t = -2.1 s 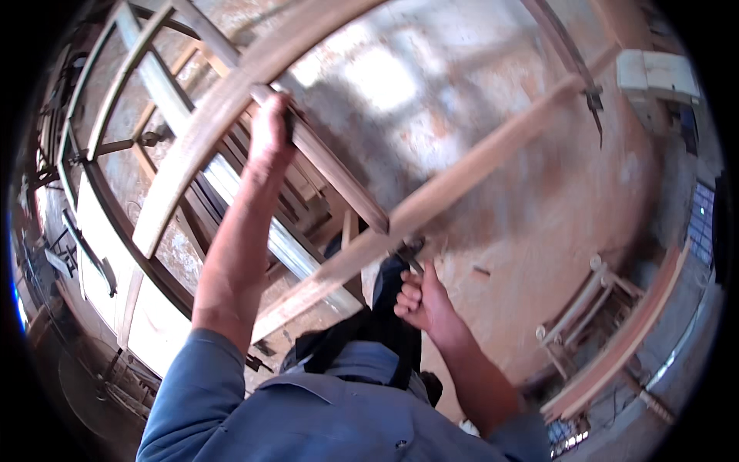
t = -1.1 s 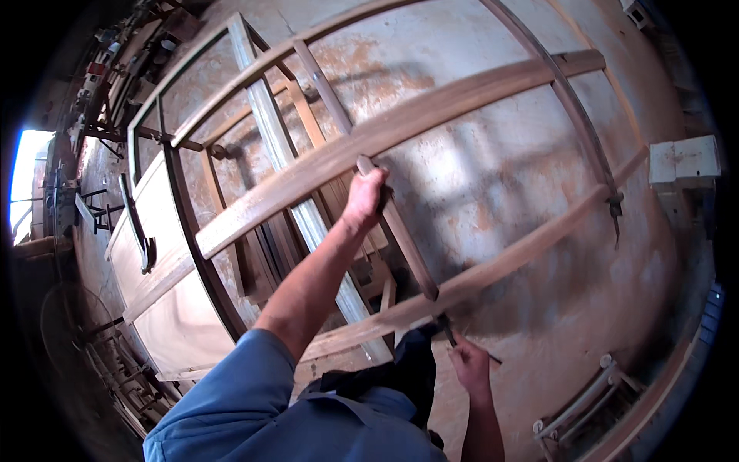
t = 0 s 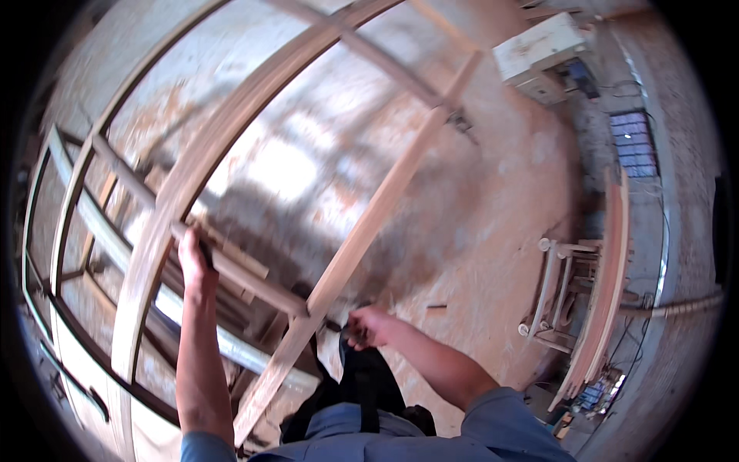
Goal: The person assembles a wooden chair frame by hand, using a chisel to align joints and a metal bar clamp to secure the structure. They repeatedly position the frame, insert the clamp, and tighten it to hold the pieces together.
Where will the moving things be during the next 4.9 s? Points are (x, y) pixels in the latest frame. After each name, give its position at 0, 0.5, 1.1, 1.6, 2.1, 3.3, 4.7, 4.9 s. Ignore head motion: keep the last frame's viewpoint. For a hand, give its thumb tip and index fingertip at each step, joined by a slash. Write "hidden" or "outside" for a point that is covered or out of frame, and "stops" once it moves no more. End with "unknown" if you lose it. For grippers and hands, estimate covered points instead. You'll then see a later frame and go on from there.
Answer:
left hand: (195, 226)/(200, 226) (211, 253)/(206, 250) (358, 446)/(358, 443) (405, 450)/(404, 445) (423, 461)/(421, 460) outside outside outside
right hand: (349, 314)/(348, 325) (386, 315)/(381, 320) (454, 311)/(454, 314) (367, 400)/(373, 394) (310, 461)/(312, 457) outside outside outside

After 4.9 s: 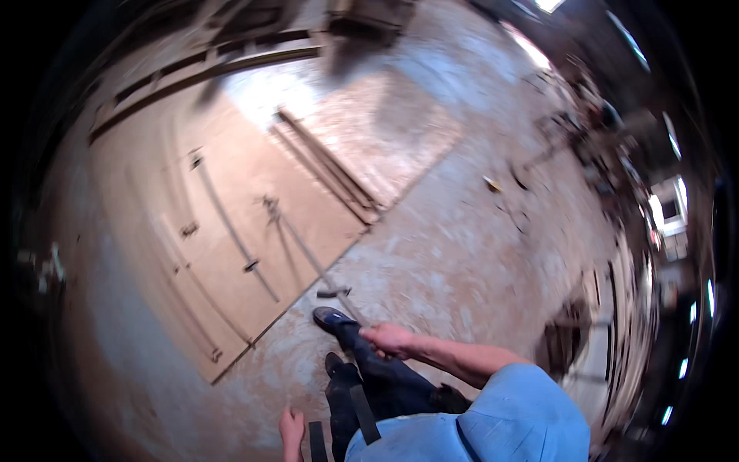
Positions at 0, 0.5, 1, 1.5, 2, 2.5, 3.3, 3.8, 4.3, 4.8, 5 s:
long metal bar clamp: (314, 263) (445, 422) (523, 384) (561, 342) (620, 368) (618, 396) (615, 416) (610, 408) (609, 398) stops
left hand: (301, 414)/(294, 409) (406, 382)/(415, 359) (504, 405)/(500, 400) (562, 382)/(556, 382) (606, 401)/(602, 403) (625, 412)/(621, 416) (627, 417)/(625, 419) (611, 415)/(611, 416) (611, 402)/(611, 402) stops
right hand: (360, 328)/(368, 342) outside outside outside outside (568, 453)/(571, 454) (584, 451)/(584, 452) (597, 434)/(595, 435) (602, 422)/(599, 422) stops

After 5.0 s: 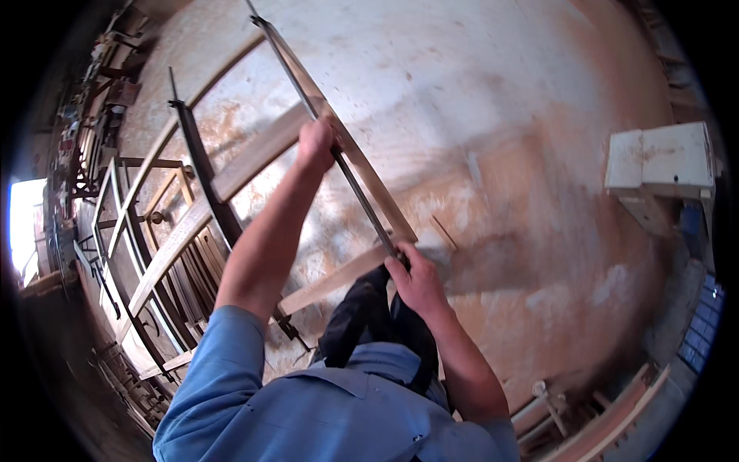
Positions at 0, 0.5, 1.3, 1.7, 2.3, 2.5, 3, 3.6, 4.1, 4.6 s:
long metal bar clamp: (327, 136) (349, 157) (353, 159) (359, 160) (353, 149) (349, 145) (344, 139) (343, 134) stops
left hand: (331, 118)/(335, 123) (401, 223)/(398, 232) (410, 233)/(398, 231) (407, 235)/(396, 230) (409, 230)/(392, 239) (389, 204)/(371, 221) (361, 152)/(339, 146) (360, 154)/(329, 141) (362, 153)/(331, 141) (364, 154)/(336, 143)
right hand: (387, 261)/(395, 249) (425, 265)/(432, 257) (419, 300)/(414, 281) (407, 322)/(403, 304) (439, 281)/(433, 281) (439, 279)/(432, 280) (445, 279)/(433, 282) (431, 292)/(435, 284) (428, 302)/(437, 287) (442, 277)/(438, 277)

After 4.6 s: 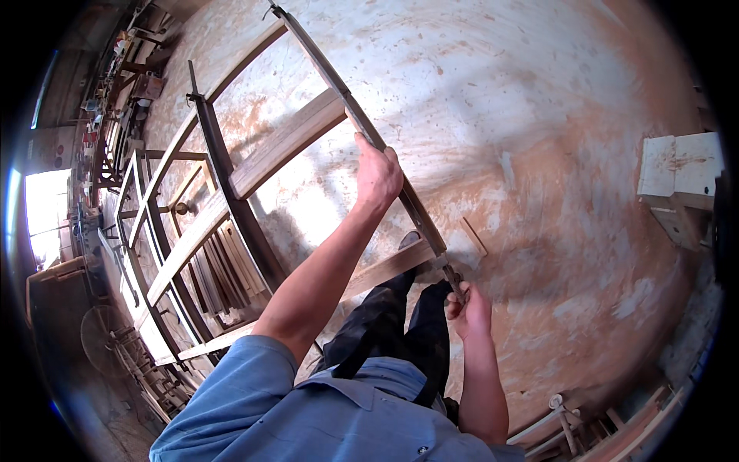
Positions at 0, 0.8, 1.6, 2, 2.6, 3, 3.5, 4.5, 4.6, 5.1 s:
long metal bar clamp: (365, 127) (370, 136) (377, 148) (372, 148) (367, 127) (363, 121) (362, 118) (382, 146) (382, 146) (385, 158)
left hand: (388, 150)/(358, 138) (319, 133)/(305, 99) (313, 129)/(307, 98) (315, 128)/(306, 99) (315, 132)/(308, 102) (315, 130)/(310, 102) (317, 131)/(310, 102) (347, 144)/(322, 118) (383, 173)/(353, 157) (416, 196)/(412, 201)
right hand: (469, 286)/(465, 285) (457, 301)/(463, 291) (446, 318)/(461, 302) (472, 283)/(461, 284) (464, 301)/(449, 306) (431, 327)/(444, 316) (458, 312)/(462, 310) (447, 315)/(466, 285) (450, 303)/(465, 288) (448, 292)/(460, 296)

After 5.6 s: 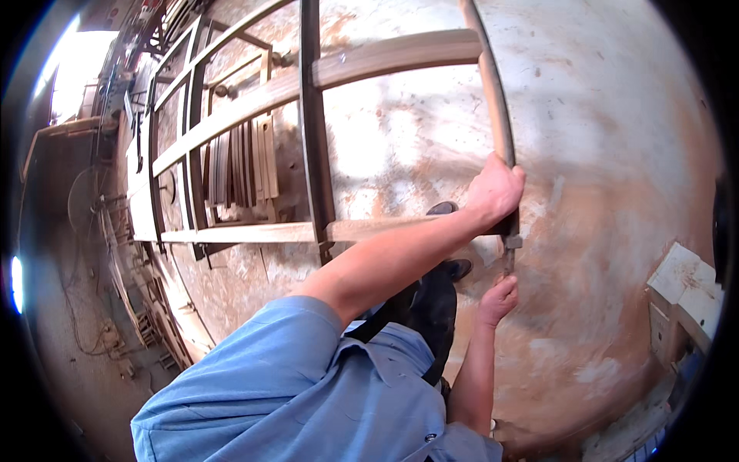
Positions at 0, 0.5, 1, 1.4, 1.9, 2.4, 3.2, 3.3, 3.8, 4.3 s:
long metal bar clamp: (501, 110) (493, 95) (381, 159) stops
dark bar clamp with crank: (309, 110) (309, 110) (309, 110) (309, 110) (312, 113) (322, 101) (340, 117) (345, 117) (335, 120) (335, 127)
left hand: (515, 169)/(496, 168) (518, 170)/(500, 169) (447, 276)/(443, 246) (317, 282)/(318, 269) (260, 252)/(256, 233) (274, 230)/(272, 211) (272, 235)/(266, 223) stops
right hand: (509, 275)/(498, 281) (521, 270)/(501, 278) (500, 316)/(491, 314) (400, 314)/(408, 298) (333, 294)/(340, 285) (342, 281)/(353, 284) (384, 270)/(368, 280) (385, 266)/(369, 276) (342, 279)/(358, 276) (356, 268)/(346, 282)

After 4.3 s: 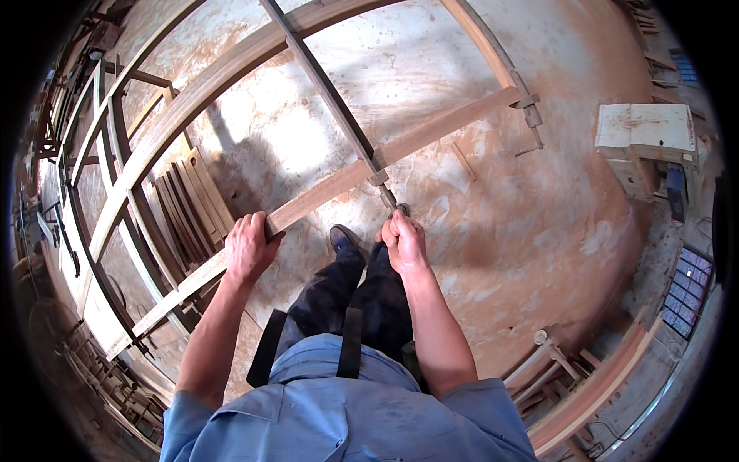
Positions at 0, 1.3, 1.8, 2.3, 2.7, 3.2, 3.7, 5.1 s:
dark bar clamp with crank: (318, 76) (312, 38) (314, 70) (322, 80) (322, 81) (317, 78) (308, 72) (305, 72)
right hand: (400, 208)/(396, 231) (420, 200)/(424, 216) (385, 256)/(395, 241) (399, 228)/(405, 213) (419, 216)/(408, 217) (428, 205)/(415, 209) (417, 213)/(403, 220) (381, 222)/(394, 225)

